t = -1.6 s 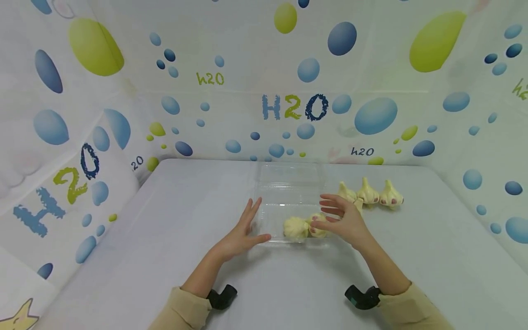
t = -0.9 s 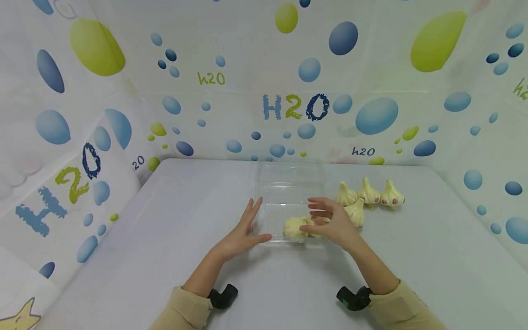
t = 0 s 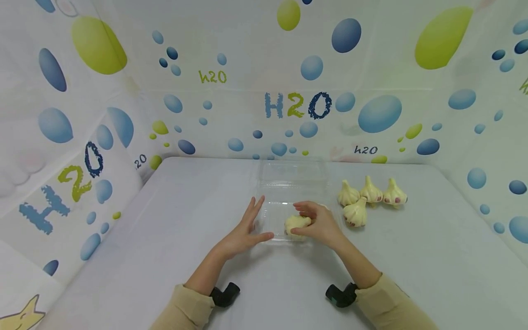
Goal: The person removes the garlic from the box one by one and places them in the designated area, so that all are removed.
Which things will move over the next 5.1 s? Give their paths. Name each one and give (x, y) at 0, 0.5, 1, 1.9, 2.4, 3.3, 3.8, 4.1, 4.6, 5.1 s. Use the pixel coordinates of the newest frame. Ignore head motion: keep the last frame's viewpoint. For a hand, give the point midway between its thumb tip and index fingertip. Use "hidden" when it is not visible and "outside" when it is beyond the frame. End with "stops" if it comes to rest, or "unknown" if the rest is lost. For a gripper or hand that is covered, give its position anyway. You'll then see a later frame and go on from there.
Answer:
white garlic bulb: (297, 227) (296, 227) (296, 227) (298, 216) (308, 213) (332, 206) (345, 202) (353, 200) (365, 199) (379, 199)
right hand: (285, 218) (283, 218) (284, 220) (287, 214) (298, 210) (322, 202) (335, 198) (344, 196) (354, 195) (371, 196)

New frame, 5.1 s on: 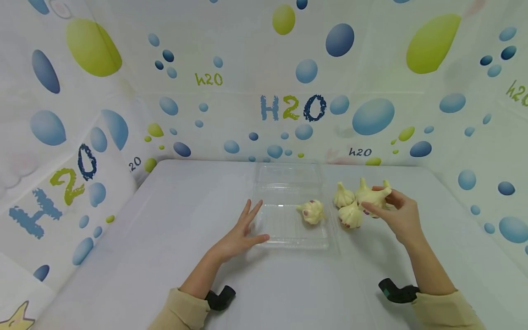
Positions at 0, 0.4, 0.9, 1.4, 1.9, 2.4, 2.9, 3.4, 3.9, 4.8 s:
white garlic bulb: (374, 201) (381, 202) (382, 204) (376, 209) (373, 213) (374, 215) stops
right hand: (365, 197) (373, 196) (372, 197) (366, 203) (362, 207) (363, 210) (366, 206) (375, 199) (382, 195) (370, 191)

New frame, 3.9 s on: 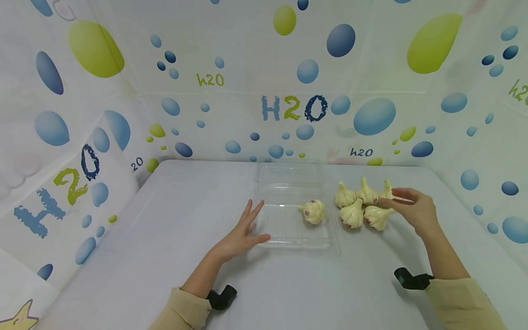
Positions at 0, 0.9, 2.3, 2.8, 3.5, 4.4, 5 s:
white garlic bulb: (314, 212) (314, 212) (314, 212) (314, 212) (314, 212) (303, 210) (300, 211)
right hand: (384, 196) (371, 191) (330, 191) (317, 191) (303, 197) (292, 204) (288, 206)

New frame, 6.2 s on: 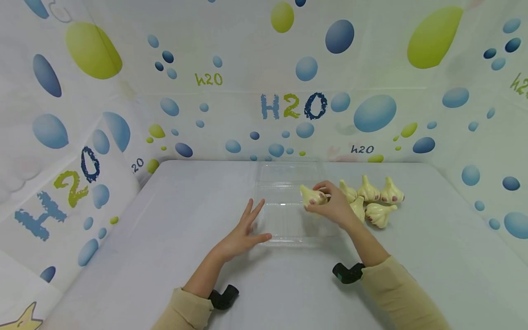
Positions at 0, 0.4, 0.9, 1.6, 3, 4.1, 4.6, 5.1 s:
white garlic bulb: (314, 199) (320, 196) (334, 194) (360, 192) (410, 190) (410, 202) (403, 206) (400, 208)
right hand: (303, 199) (311, 196) (322, 193) (349, 190) (404, 188) (401, 202) (395, 207) (390, 208)

